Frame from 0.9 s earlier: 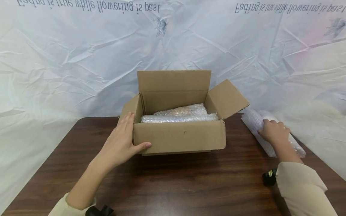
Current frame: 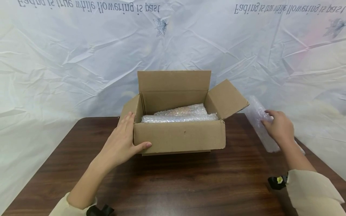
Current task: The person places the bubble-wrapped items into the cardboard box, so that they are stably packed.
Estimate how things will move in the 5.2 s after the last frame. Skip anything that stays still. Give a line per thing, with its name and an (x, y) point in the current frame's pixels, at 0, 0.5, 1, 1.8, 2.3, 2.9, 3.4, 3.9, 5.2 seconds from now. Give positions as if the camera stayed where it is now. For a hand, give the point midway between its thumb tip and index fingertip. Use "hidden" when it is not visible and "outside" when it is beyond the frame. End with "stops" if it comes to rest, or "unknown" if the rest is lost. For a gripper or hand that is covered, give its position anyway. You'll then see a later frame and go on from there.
flat bubble-wrapped purple item: (263, 124) (266, 113) (270, 99) (232, 82) (197, 88) (184, 101) (181, 109) (179, 107) (177, 106)
right hand: (268, 117) (275, 107) (285, 94) (244, 83) (204, 87) (186, 99) (184, 104) (184, 102) (263, 89)

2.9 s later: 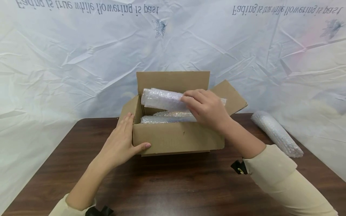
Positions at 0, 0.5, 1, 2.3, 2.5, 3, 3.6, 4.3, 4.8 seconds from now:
flat bubble-wrapped purple item: (183, 101) (180, 109) (178, 107) (176, 106) stops
thick bubble-wrapped white item: (277, 134) (277, 134) (277, 134) (277, 134) (277, 134) (277, 134) (270, 127) (266, 124) (261, 116)
right hand: (185, 99) (183, 105) (183, 103) (261, 90) (276, 95) (283, 113) (275, 127) (273, 122) (271, 112)

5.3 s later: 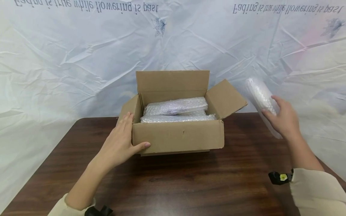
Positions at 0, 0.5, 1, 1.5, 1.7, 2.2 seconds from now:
thick bubble-wrapped white item: (266, 107) (262, 94) (245, 80) (208, 79) (195, 80) (177, 94)
right hand: (273, 102) (269, 91) (253, 84) (218, 84) (205, 86) (182, 99)

